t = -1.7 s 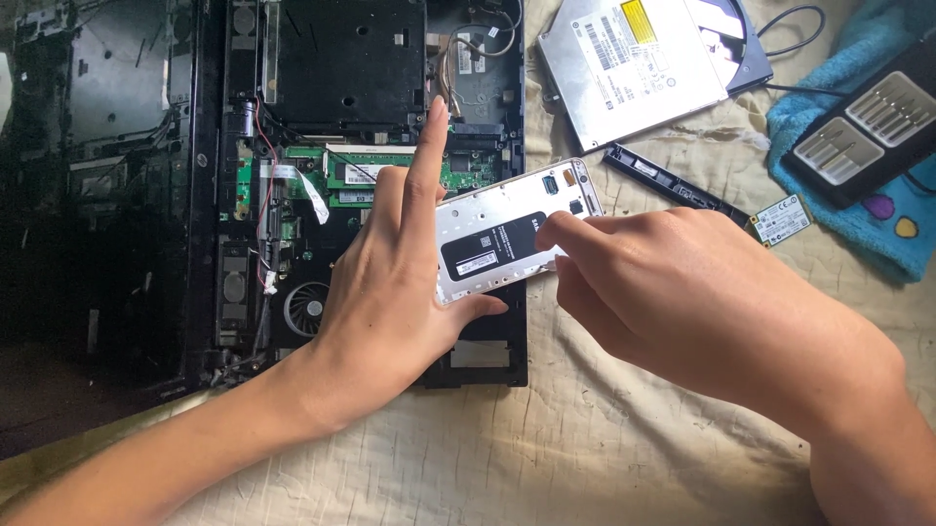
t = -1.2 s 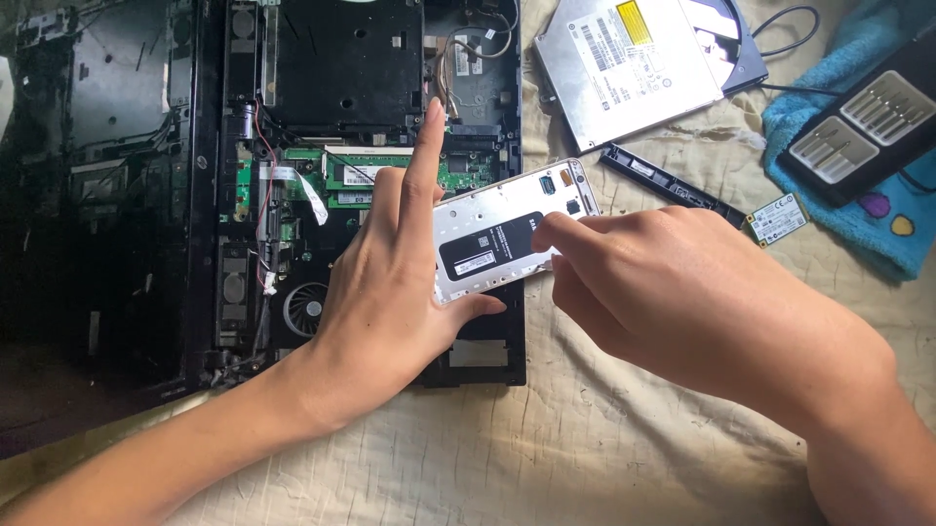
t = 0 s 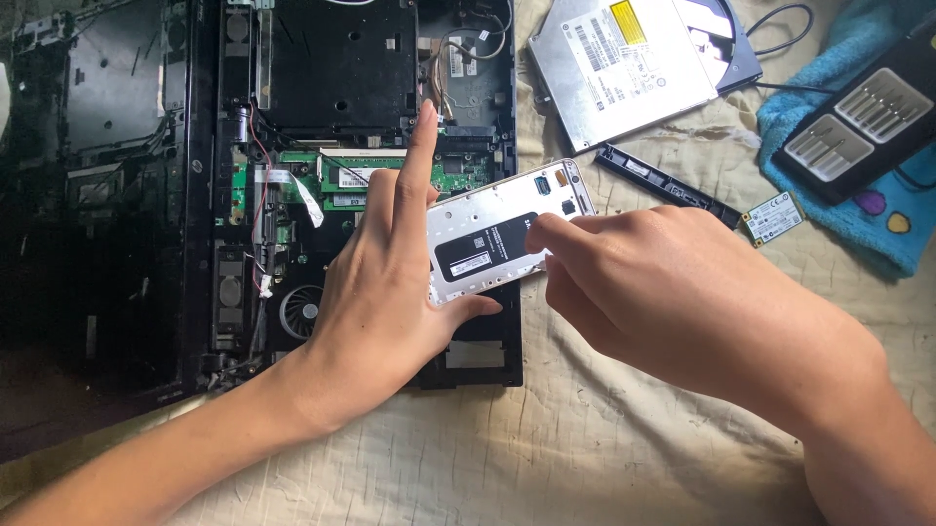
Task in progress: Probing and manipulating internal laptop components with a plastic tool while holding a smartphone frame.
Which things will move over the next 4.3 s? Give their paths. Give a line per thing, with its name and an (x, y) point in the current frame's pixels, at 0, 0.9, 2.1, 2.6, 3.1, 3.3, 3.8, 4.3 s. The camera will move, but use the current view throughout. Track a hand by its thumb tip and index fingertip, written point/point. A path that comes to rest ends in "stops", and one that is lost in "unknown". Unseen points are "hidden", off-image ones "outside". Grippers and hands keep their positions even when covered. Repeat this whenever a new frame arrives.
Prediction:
left hand: (513, 313)/(418, 120) (510, 311)/(420, 121) (509, 311)/(425, 121) (509, 308)/(427, 122) (498, 311)/(483, 179) (495, 309)/(481, 184) (496, 309)/(477, 190) (495, 309)/(475, 193)
right hand: (554, 274)/(581, 280) (554, 274)/(586, 279) (558, 267)/(593, 278) (556, 269)/(572, 266) (558, 274)/(572, 273) (552, 268)/(575, 275) (564, 274)/(586, 266) (555, 263)/(592, 259)

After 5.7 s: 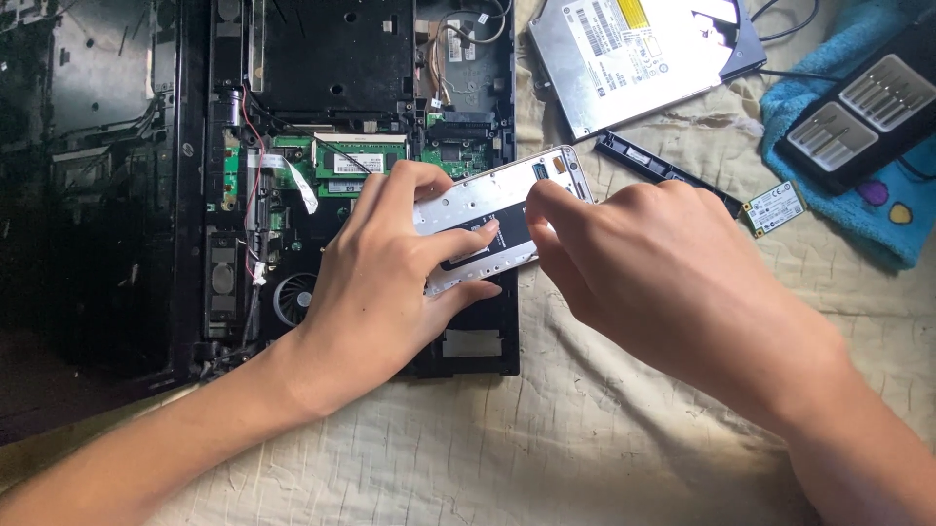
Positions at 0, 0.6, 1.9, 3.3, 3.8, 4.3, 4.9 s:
left hand: (495, 288)/(488, 228) (497, 283)/(491, 230) (514, 258)/(496, 230) (519, 265)/(497, 232) stops
right hand: (538, 233)/(555, 235) (546, 248)/(576, 247) (576, 252)/(565, 241) (563, 253)/(560, 239) (571, 262)/(562, 234) (558, 242)/(570, 238) (565, 258)/(565, 217)

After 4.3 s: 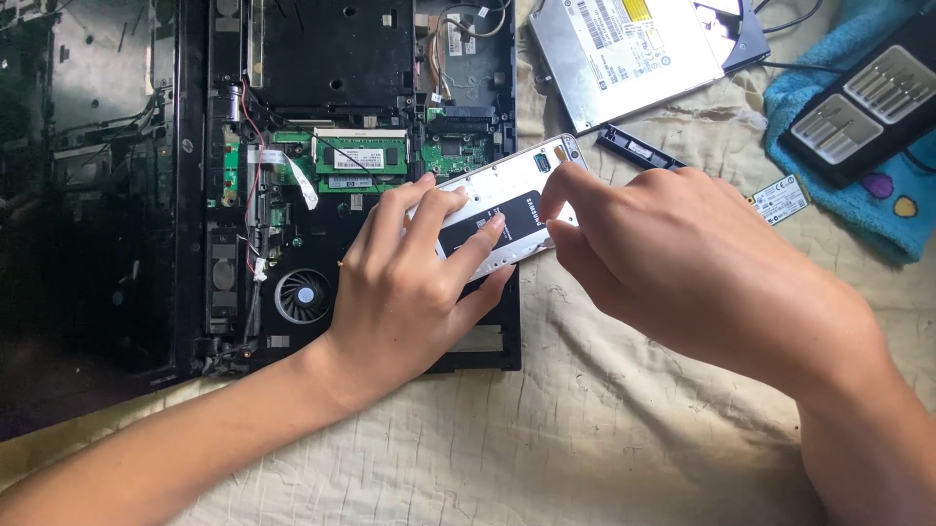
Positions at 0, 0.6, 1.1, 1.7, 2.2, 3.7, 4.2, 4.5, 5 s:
right hand: (552, 232)/(565, 229) (560, 248)/(559, 206) (573, 248)/(565, 217) (558, 240)/(563, 219) (552, 235)/(568, 231) (562, 241)/(549, 201) (545, 220)/(534, 203) (543, 215)/(542, 210) (552, 233)/(540, 193)

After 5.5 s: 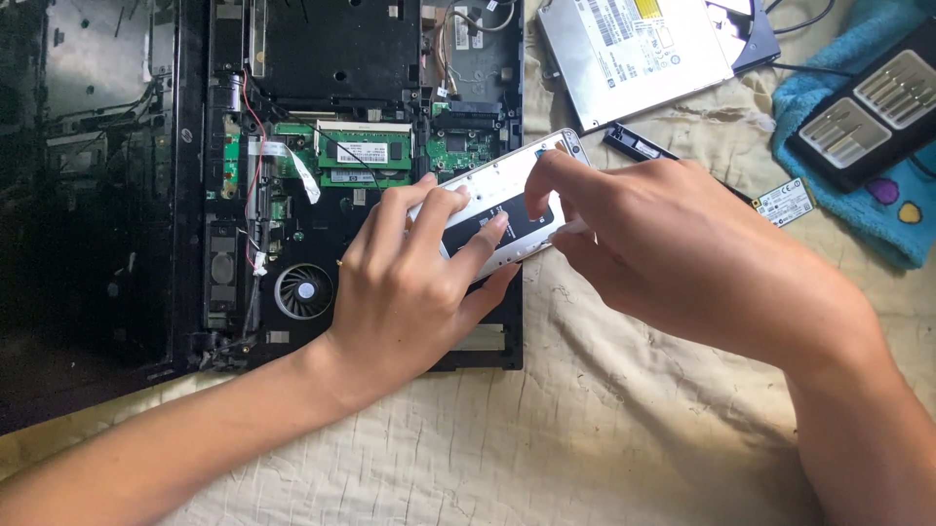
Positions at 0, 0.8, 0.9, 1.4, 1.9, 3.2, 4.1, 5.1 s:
silver Samsung smartphone frame: (500, 210) (499, 212) (498, 212) (498, 209) (483, 214) (492, 219) (463, 207) (459, 191)
white precision screwdriver: (573, 228) hidden hidden hidden (740, 105) (724, 63) hidden (719, 195)
left hand: (517, 250)/(496, 218) (522, 252)/(498, 222) (521, 249)/(496, 224) (523, 258)/(495, 225) (514, 260)/(484, 223) (502, 249)/(485, 222) (483, 241)/(461, 176) (530, 274)/(532, 266)
right hand: (570, 235)/(539, 221) (560, 217)/(537, 215) (567, 218)/(536, 214) (565, 216)/(545, 200) (736, 97)/(727, 86) (727, 53)/(722, 66) unknown

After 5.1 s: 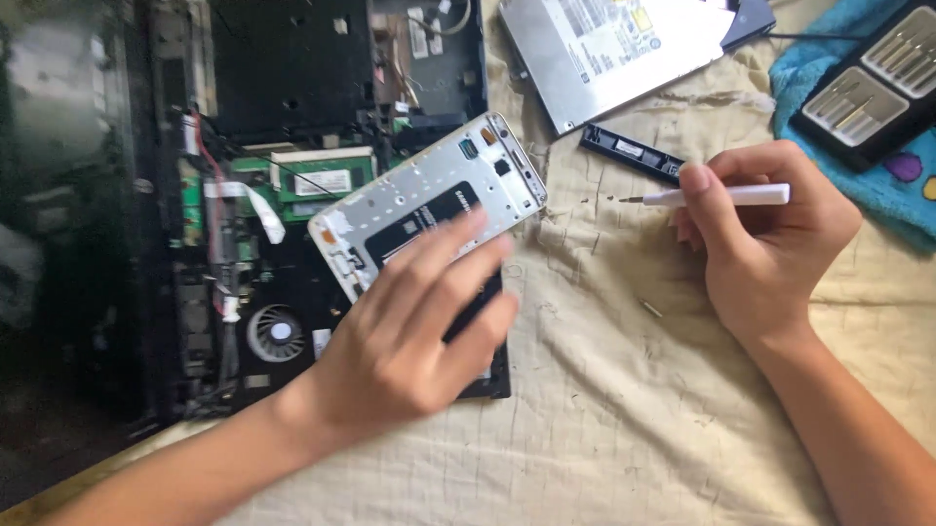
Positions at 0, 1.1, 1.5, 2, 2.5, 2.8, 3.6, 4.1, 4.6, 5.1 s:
white precision screwdriver: (709, 196) (702, 194) (692, 192) (691, 198) (624, 304) (599, 307) (593, 312) (583, 305) stops
left hand: (504, 304)/(503, 298) (484, 353)/(495, 362) (495, 362)/(496, 365) (496, 339)/(498, 338) (515, 331)/(498, 297) (514, 327)/(501, 300) (507, 322)/(501, 313) (505, 320)/(501, 312) (507, 324)/(493, 319) (505, 329)/(488, 322)
right hand: (693, 159)/(709, 188) (690, 155)/(705, 189) (676, 159)/(689, 192) (676, 165)/(689, 194) (621, 286)/(618, 296) (602, 302)/(591, 305) (593, 308)/(578, 306) (582, 298)/(577, 304) (579, 297)/(577, 304) (568, 313)/(562, 307)

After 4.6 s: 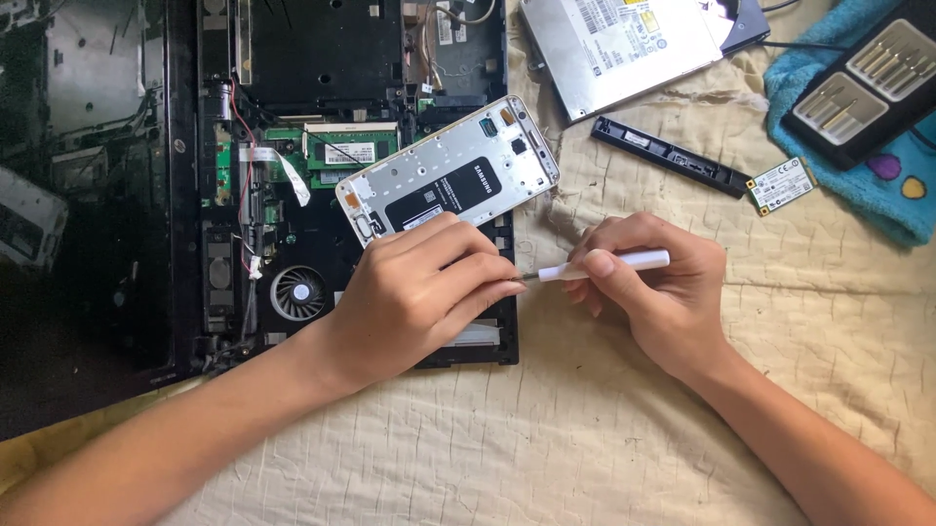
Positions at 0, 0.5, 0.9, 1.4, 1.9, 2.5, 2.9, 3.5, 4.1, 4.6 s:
white precision screwdriver: (592, 267) (587, 270) (577, 269) (568, 281) (564, 287) (570, 274) (573, 267) (602, 241) (558, 81) (518, 158)
left hand: (522, 279)/(509, 275) (520, 283)/(504, 277) (520, 281)/(494, 280) (522, 301)/(497, 289) (523, 307)/(507, 290) (532, 304)/(521, 251) (535, 311)/(521, 250) (452, 233)/(456, 210) (490, 201)/(405, 113) (506, 228)/(423, 139)
right hand: (589, 256)/(586, 267) (577, 273)/(571, 271) (563, 282)/(561, 275) (562, 290)/(535, 280) (567, 294)/(529, 284) (574, 280)/(539, 270) (573, 272)/(541, 262) (591, 245)/(564, 231) (529, 51)/(537, 82) (490, 151)/(497, 153)

